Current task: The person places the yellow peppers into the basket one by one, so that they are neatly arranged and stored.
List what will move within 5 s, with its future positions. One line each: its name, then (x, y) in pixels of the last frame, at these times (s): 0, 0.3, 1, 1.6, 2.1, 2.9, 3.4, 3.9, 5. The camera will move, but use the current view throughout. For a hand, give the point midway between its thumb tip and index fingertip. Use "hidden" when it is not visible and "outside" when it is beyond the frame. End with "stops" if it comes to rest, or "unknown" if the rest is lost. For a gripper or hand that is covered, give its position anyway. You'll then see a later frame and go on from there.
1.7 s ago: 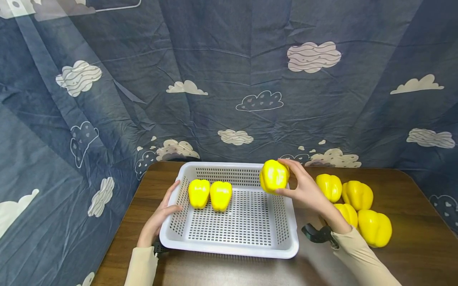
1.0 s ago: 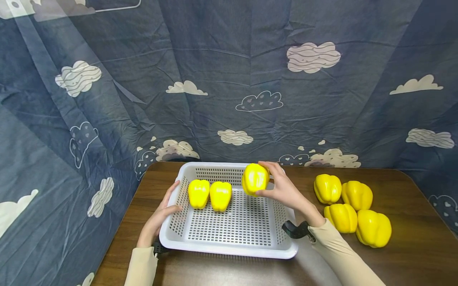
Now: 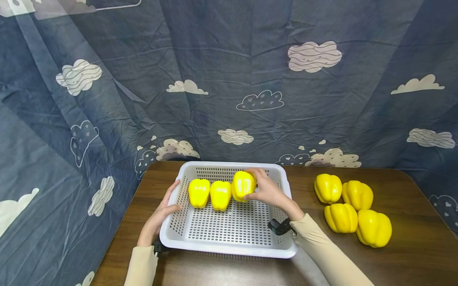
yellow bell pepper: (244, 186) (243, 188) (243, 193) stops
right hand: (252, 183) (251, 185) (250, 190) (250, 190) (254, 188) (265, 183) (272, 182) (278, 180) (301, 187)

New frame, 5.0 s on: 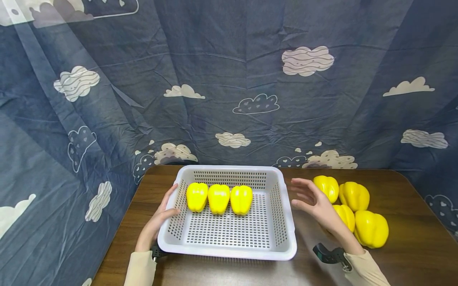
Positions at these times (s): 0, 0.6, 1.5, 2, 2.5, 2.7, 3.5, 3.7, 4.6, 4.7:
yellow bell pepper: (343, 218) (343, 218) (343, 218) (337, 219) (332, 220) (331, 220) (331, 221) (331, 221) (332, 212) (331, 211)
right hand: (298, 189) (319, 196) (342, 209) (344, 213) (341, 217) (338, 218) (337, 219) (337, 219) (339, 210) (339, 209)

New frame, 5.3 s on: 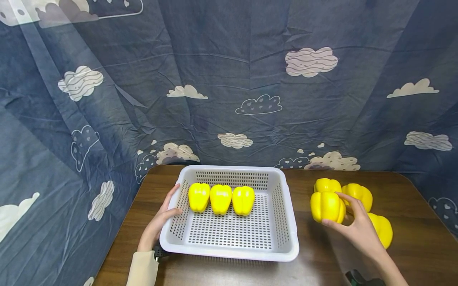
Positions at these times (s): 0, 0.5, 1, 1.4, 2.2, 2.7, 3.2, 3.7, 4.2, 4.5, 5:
yellow bell pepper: (328, 207) (316, 205) (300, 203) (285, 202) (251, 206) (231, 212) (218, 215) (208, 217) (201, 222) (197, 225) (194, 227)
right hand: (336, 205) (324, 201) (308, 200) (293, 198) (258, 204) (237, 209) (224, 212) (214, 214) (209, 218) (205, 220) (202, 224)

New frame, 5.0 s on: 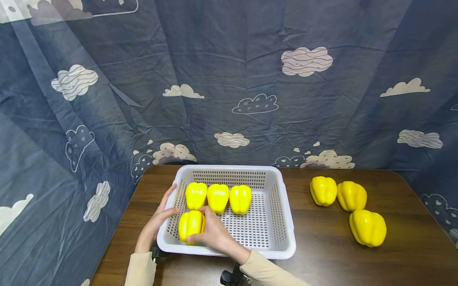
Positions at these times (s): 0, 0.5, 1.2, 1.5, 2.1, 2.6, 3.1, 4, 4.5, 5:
right hand: (200, 223) (201, 226) (206, 220) (212, 216) (234, 210) (257, 204) (277, 203) (317, 210) (338, 212) (354, 213)

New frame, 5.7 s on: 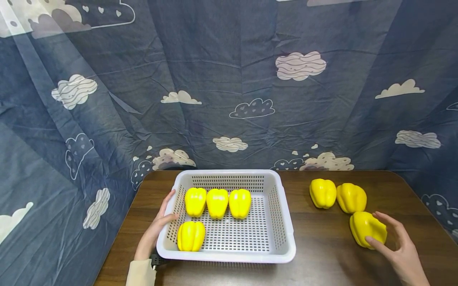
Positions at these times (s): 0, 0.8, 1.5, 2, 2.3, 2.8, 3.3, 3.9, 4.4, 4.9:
yellow bell pepper: (368, 230) (367, 231) (367, 229) (366, 230) (368, 229) (361, 220) (344, 214) (316, 207) (300, 206) (285, 208)
right hand: (377, 221) (376, 224) (374, 222) (371, 222) (374, 220) (368, 213) (352, 207) (326, 201) (309, 201) (293, 203)

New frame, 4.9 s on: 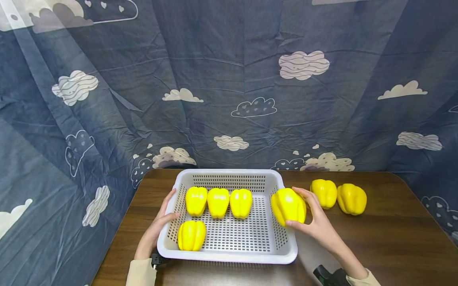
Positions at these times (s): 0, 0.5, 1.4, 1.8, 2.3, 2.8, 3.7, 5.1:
yellow bell pepper: (288, 208) (272, 212) (244, 222) (232, 225) (223, 229) (220, 232) stops
right hand: (295, 203) (278, 207) (248, 217) (237, 221) (227, 225) (224, 227) (225, 227) (286, 203)

